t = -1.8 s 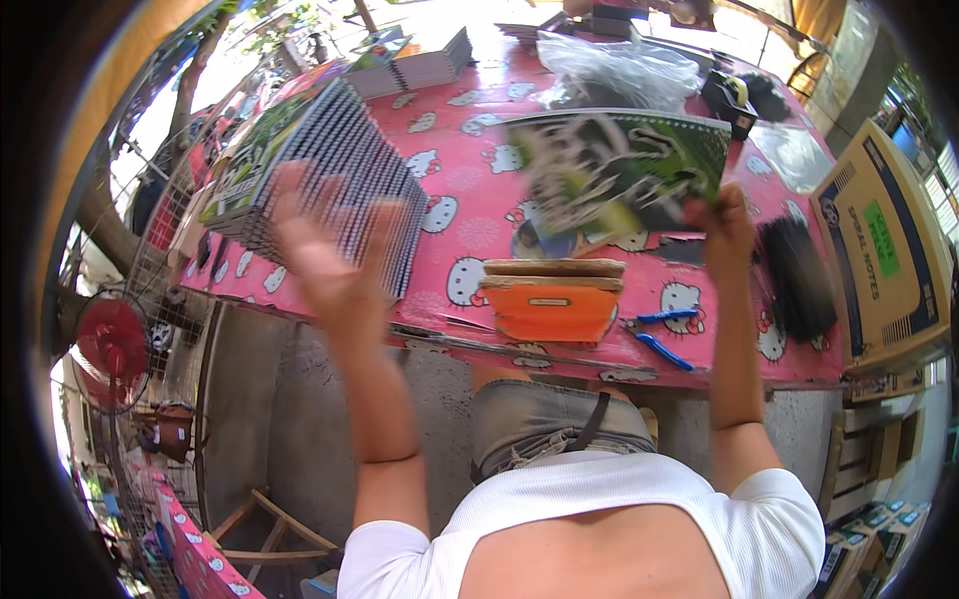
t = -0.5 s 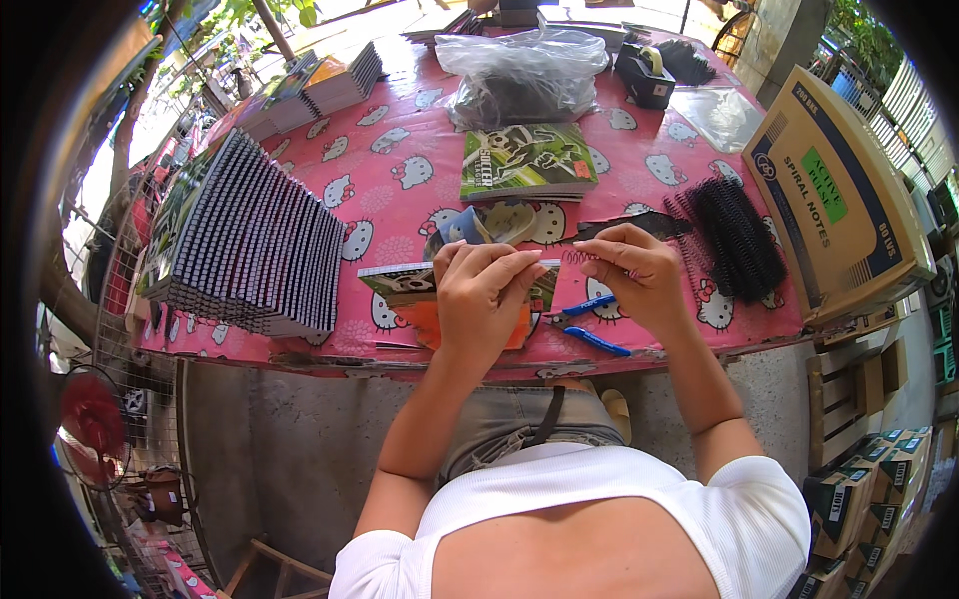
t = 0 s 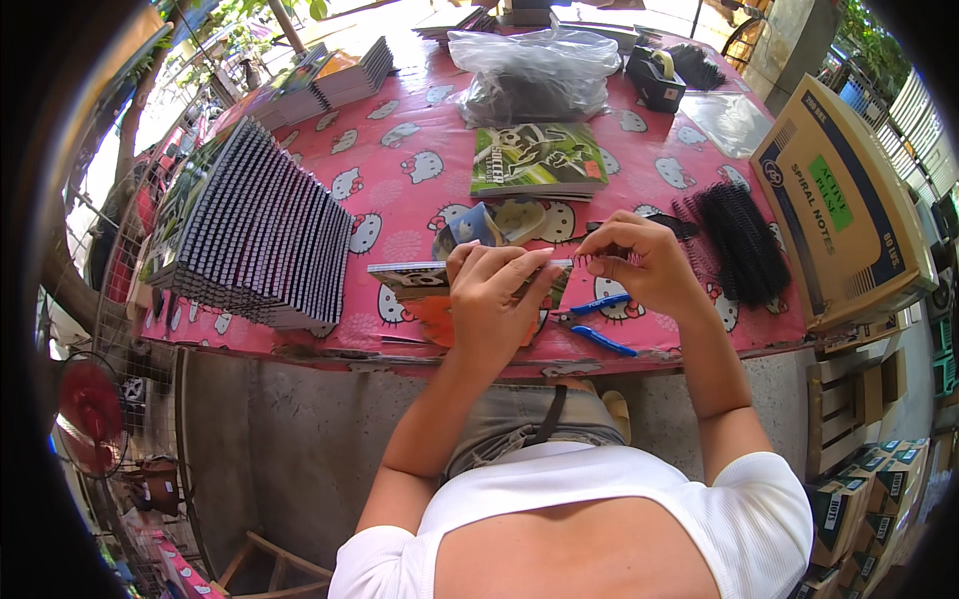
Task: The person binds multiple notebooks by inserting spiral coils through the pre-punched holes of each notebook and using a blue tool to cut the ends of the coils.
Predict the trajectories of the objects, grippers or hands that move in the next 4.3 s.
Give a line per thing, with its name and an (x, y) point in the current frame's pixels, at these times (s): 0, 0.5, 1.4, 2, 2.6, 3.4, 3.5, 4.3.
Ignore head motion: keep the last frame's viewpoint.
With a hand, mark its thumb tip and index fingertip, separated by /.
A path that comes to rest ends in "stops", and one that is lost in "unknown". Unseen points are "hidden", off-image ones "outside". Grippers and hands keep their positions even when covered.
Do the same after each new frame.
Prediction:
green soccer notebook: (420, 280) (416, 280) (414, 279) (408, 285) (407, 289) (482, 284) (482, 287) (473, 270)
black spiral coil: (614, 261) (603, 266) (599, 268) (586, 269) (589, 283) (580, 274) (565, 271) (515, 251)
blue and beige slipper: (491, 223) (491, 223) (491, 223) (491, 223) (491, 223) (575, 224) (593, 185) (458, 209)
left hand: (552, 269)/(544, 255) (536, 271)/(523, 251) (539, 271)/(528, 247) (533, 280)/(520, 265) (538, 295)/(526, 276) (531, 279)/(501, 260) (498, 279)/(464, 261) (443, 268)/(395, 245)
right hand: (588, 264)/(581, 251) (584, 263)/(584, 254) (578, 269)/(583, 249) (564, 278)/(568, 257) (550, 228)/(547, 216) (579, 232)/(561, 199) (568, 243)/(549, 204) (491, 231)/(469, 194)

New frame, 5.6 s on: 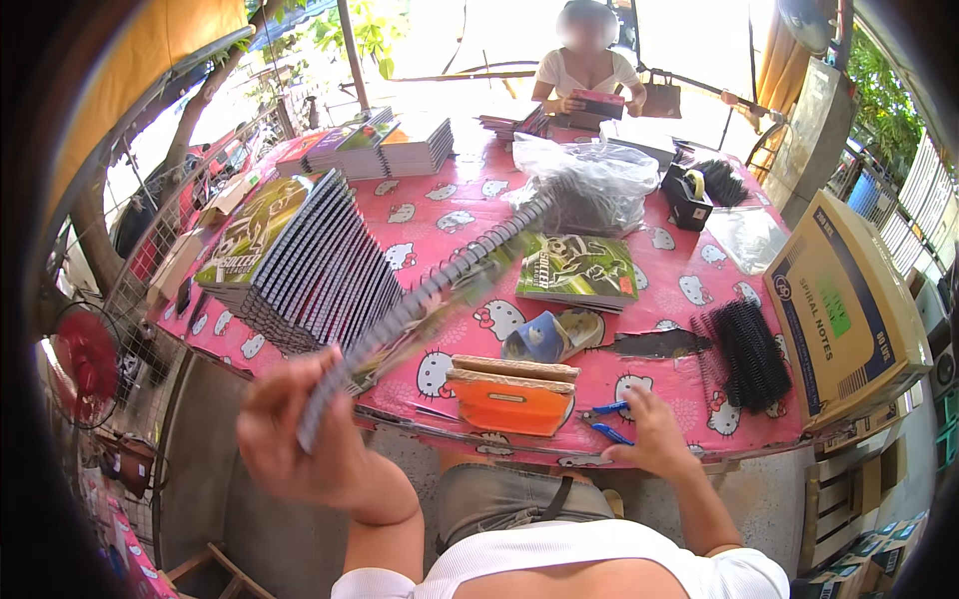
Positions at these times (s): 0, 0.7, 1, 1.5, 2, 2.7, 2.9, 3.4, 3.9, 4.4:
green soccer notebook: (442, 299) (502, 355) (500, 355) (493, 349) (336, 127) (270, 222) stops
green soccer notebook: (578, 268) (578, 268) (578, 268) (578, 268) (578, 268) (578, 268) (579, 269) (592, 267) (601, 258) (514, 369)
black spiral coil: (427, 289) (554, 363) (552, 362) (553, 358) (432, 193) hidden hidden hidden hidden hidden
blue-handled cutters: (607, 421) (591, 423) (585, 425) (642, 399) (646, 401) (653, 403) stops
left hand: (359, 379)/(319, 371) (533, 405)/(535, 390) (532, 406)/(534, 391) (535, 393)/(535, 383) (173, 305)/(169, 288) (157, 321)/(150, 325) (198, 435)/(170, 406) (524, 340)/(503, 309) (481, 316)/(458, 293) (469, 364)/(434, 327)
right hand: (609, 442)/(630, 389) (589, 442)/(597, 398) (586, 440)/(594, 400) (640, 414)/(654, 386) (463, 72)/(485, 50) (513, 204)/(530, 182) (613, 251)/(641, 242) (637, 279)/(645, 278) (648, 271)/(661, 257) (575, 414)/(583, 378)

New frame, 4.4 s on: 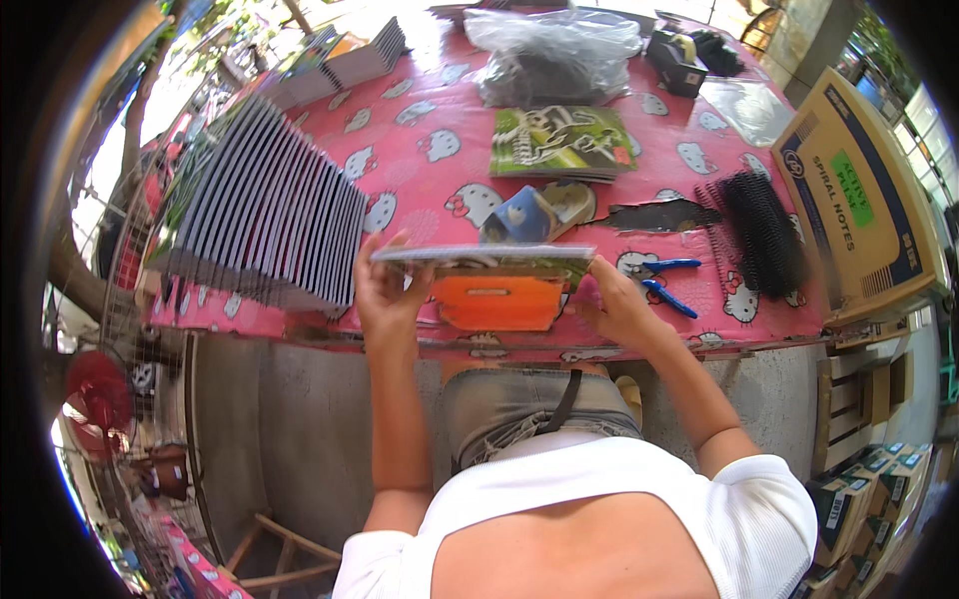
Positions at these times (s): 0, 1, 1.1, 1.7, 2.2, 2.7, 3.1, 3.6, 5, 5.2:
green soccer notebook: (487, 262) (434, 247) (430, 252) (431, 255) (428, 255) (426, 257) (519, 260) (521, 259) (502, 247) (500, 252)
black spiral coil: hidden (652, 233) (650, 236) (634, 245) (618, 251) (636, 255) (639, 265) (614, 257) (572, 223) (570, 225)
blue and beige slipper: (538, 213) (538, 213) (538, 213) (538, 213) (538, 213) (538, 213) (536, 206) (645, 201) (481, 233) (481, 233)
left hand: (432, 267)/(387, 234) (573, 248)/(564, 230) (570, 246)/(557, 232) (570, 254)/(560, 235) (555, 261)/(542, 240) (555, 261)/(543, 245) (563, 257)/(540, 232) (558, 258)/(533, 237) (523, 241)/(493, 227) (526, 245)/(499, 229)
right hand: (568, 305)/(572, 261) (631, 228)/(633, 207) (626, 235)/(628, 215) (603, 250)/(597, 240) (592, 253)/(597, 233) (579, 263)/(587, 235) (571, 226)/(551, 192) (616, 215)/(603, 172) (553, 229)/(549, 207) (550, 232)/(545, 210)

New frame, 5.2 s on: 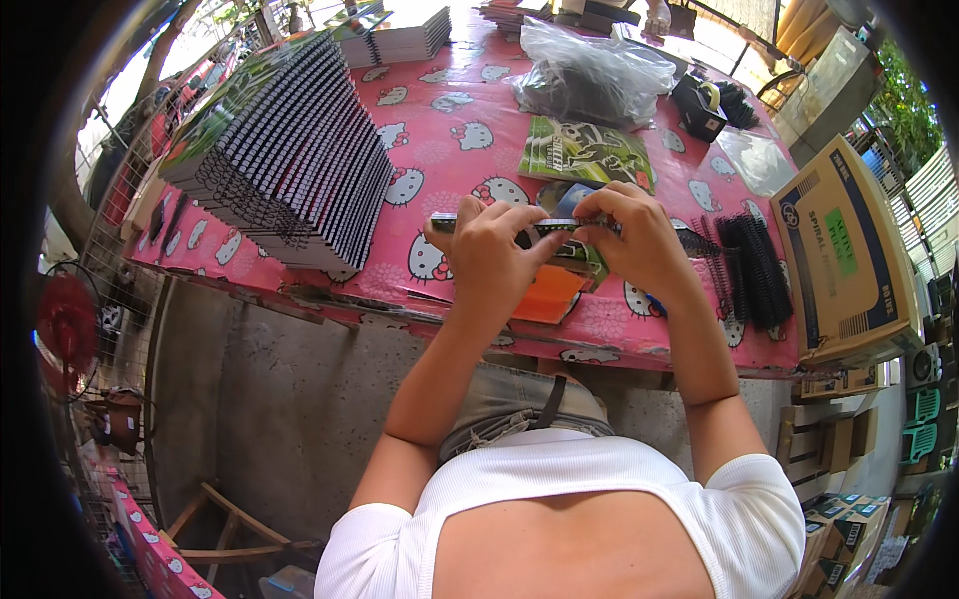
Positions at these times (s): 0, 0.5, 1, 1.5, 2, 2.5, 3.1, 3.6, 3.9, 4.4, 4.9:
green soccer notebook: (532, 241) (533, 239) (532, 237) (535, 241) (539, 242) (512, 256) (507, 262) (501, 251) (533, 236) (535, 237) (520, 258)
black spiral coil: (607, 226) (619, 224) (619, 224) (620, 225) (620, 223) (610, 270) (614, 285) (606, 266) (614, 219) (622, 214) (633, 260)
left hand: (563, 236)/(540, 217) (561, 237)/(539, 220) (560, 228)/(545, 212) (561, 234)/(549, 218) (560, 231)/(550, 211) (545, 266)/(554, 258) (541, 286)/(555, 277) (548, 258)/(558, 246) (561, 220)/(554, 209) (568, 223)/(558, 213) (555, 253)/(541, 236)
right hand: (588, 228)/(588, 208) (584, 227)/(578, 213) (584, 225)/(580, 211) (583, 224)/(582, 211) (585, 232)/(579, 217) (593, 279)/(595, 256) (593, 286)/(590, 273) (592, 266)/(584, 255) (594, 230)/(588, 211) (589, 231)/(581, 217) (617, 223)/(608, 210)

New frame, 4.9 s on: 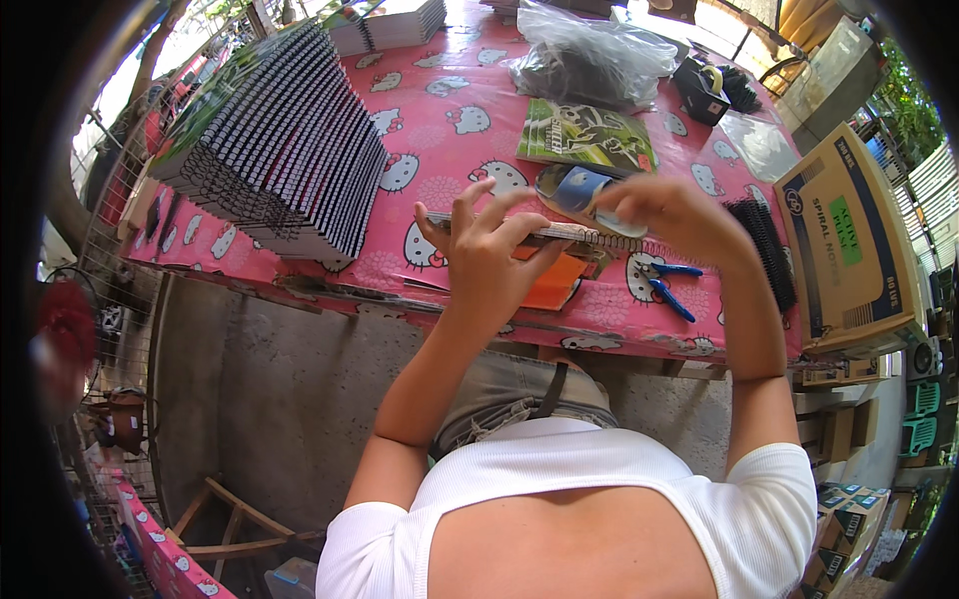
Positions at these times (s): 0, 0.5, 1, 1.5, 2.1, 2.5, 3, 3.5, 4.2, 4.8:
green soccer notebook: (520, 243) (529, 237) (539, 235) (537, 220) (547, 229) (532, 213) (544, 210) (524, 212) (506, 214) (522, 215)
black spiral coil: (637, 246) (651, 241) (627, 237) (577, 203) (568, 213) (545, 200) (551, 191) (518, 194) (493, 192) (527, 198)
blue and beige slipper: (587, 195) (696, 171) (594, 179) (529, 164) (544, 183) (549, 187) (555, 193) stops
left hand: (556, 238)/(542, 220) (554, 234)/(534, 213) (523, 220)/(498, 189) (503, 211)/(458, 173) (487, 207)/(466, 189) (516, 197)/(505, 185) (521, 204)/(505, 182) (513, 204)/(497, 178) (484, 202)/(475, 175) (478, 209)/(470, 185)
right hand: (620, 207)/(611, 193) (620, 209)/(612, 179) (600, 206)/(573, 169) (562, 198)/(532, 167) (594, 201)/(588, 172) (505, 175)/(562, 78) (560, 240)/(577, 180) (533, 242)/(551, 205) (507, 250)/(518, 203) (529, 219)/(543, 166)

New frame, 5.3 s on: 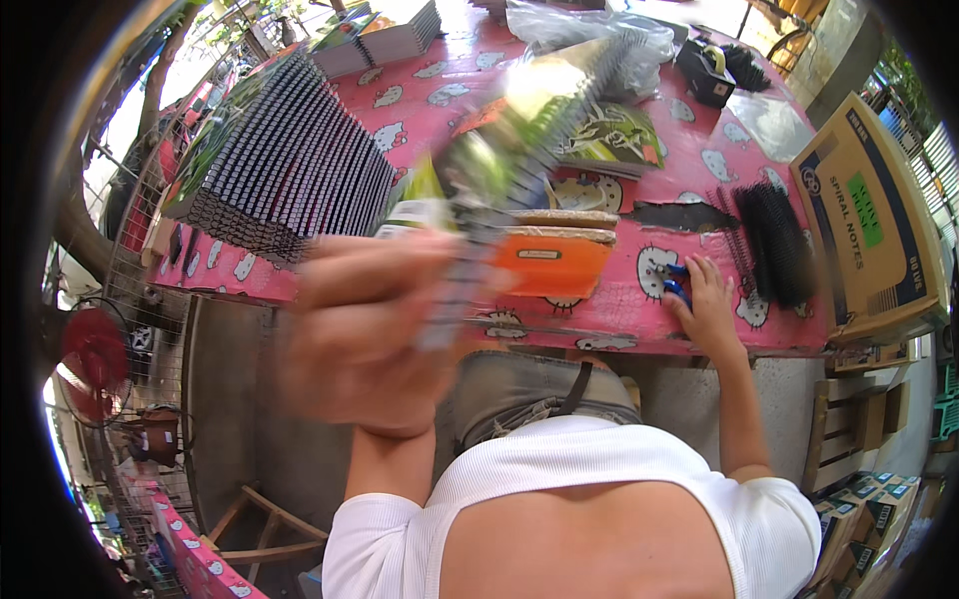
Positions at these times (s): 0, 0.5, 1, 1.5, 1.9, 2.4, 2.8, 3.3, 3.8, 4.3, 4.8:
green soccer notebook: (494, 157) (509, 221) (410, 134) (214, 133) stops
green soccer notebook: (607, 136) (607, 136) (607, 136) (607, 136) (586, 136) (590, 148) (539, 228) (504, 206) (494, 206) (477, 215) (529, 225)
black spiral coil: (509, 195) (577, 236) hidden hidden hidden hidden hidden hidden hidden hidden hidden
black spiral coil: hidden hidden hidden hidden hidden hidden hidden (696, 237) (674, 233) (650, 246) (654, 242)
blue and beige slipper: (584, 195) (584, 195) (584, 195) (584, 195) (584, 195) (584, 195) (584, 195) (584, 195) (584, 195) (584, 195) (594, 164)
blue-handled cutters: (676, 282) (605, 317) (680, 257) (681, 282) stops
left hand: (457, 251)/(429, 244) (546, 293)/(548, 277) (280, 168)/(256, 209) (157, 185)/(155, 186) (134, 200)/(123, 201) (497, 184)/(483, 154) (575, 217)/(552, 152) (612, 229)/(602, 214) (617, 230)/(606, 214) (600, 246)/(597, 225) (597, 236)/(582, 216)
right hand: (670, 295)/(688, 260) (596, 334)/(605, 291) (667, 269)/(676, 248) (676, 194)/(685, 182) (630, 135)/(635, 143) (644, 203)/(652, 177) (607, 273)/(608, 241) (665, 231)/(666, 204) (645, 236)/(647, 224) (631, 236)/(630, 224) (610, 198)/(607, 177)

